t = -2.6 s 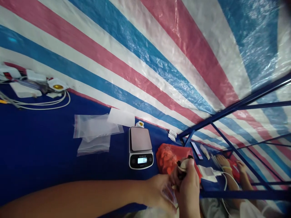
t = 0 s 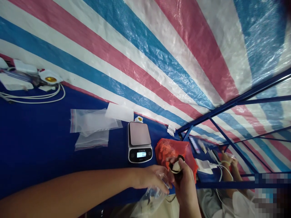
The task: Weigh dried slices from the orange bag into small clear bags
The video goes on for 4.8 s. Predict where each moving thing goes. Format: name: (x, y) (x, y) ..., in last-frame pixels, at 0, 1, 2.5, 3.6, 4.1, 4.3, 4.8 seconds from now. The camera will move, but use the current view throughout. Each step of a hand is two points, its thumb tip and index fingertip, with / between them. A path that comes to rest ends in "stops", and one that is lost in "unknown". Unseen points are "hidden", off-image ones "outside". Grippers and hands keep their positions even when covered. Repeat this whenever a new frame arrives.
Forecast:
small clear zip bag: (152, 197) (150, 197) (152, 196) (161, 180) (135, 160) (133, 157) (141, 180)
handful of dried slices: (176, 166) (182, 170) (176, 167) (158, 190) (140, 175) (139, 170) (144, 197)
left hand: (169, 199)/(171, 182) (169, 198)/(171, 184) (172, 195)/(175, 178) (175, 192)/(177, 170) (151, 158)/(147, 146) (149, 151)/(144, 141) (159, 175)/(154, 159)
right hand: (179, 158)/(171, 162) (189, 158)/(179, 166) (173, 169)/(173, 156) (179, 182)/(180, 177) unknown

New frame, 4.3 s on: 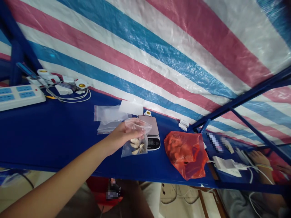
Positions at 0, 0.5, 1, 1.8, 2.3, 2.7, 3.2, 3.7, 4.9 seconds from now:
small clear zip bag: (136, 139) (143, 159) (137, 173) (150, 125) stops
handful of dried slices: (137, 145) (141, 167) (132, 176) (146, 122) stops
single pale dried slice: hidden hidden hidden hidden (163, 170) (160, 163) (161, 161) (161, 160) (163, 147)
left hand: (146, 132)/(145, 126) (156, 153)/(156, 143) (156, 179)/(160, 156) (140, 118)/(135, 110) (117, 139)/(114, 153) (119, 143)/(113, 162) (120, 152)/(118, 141) (117, 142)/(99, 153) (122, 148)/(107, 153)

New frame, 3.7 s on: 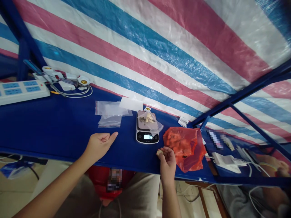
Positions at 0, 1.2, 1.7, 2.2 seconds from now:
single pale dried slice: (159, 153) (160, 140) (150, 124) (150, 124)
left hand: (116, 134)/(99, 143) (122, 139)/(107, 144) (121, 139)/(106, 145) (121, 138)/(109, 147)
right hand: (160, 151)/(164, 149) (163, 139)/(164, 141) (161, 127)/(161, 129) unknown

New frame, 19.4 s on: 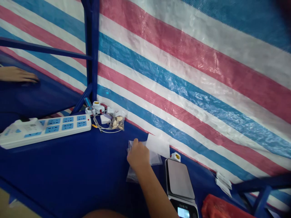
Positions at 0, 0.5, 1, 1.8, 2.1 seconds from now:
small clear zip bag: (133, 147) (158, 198) outside outside outside

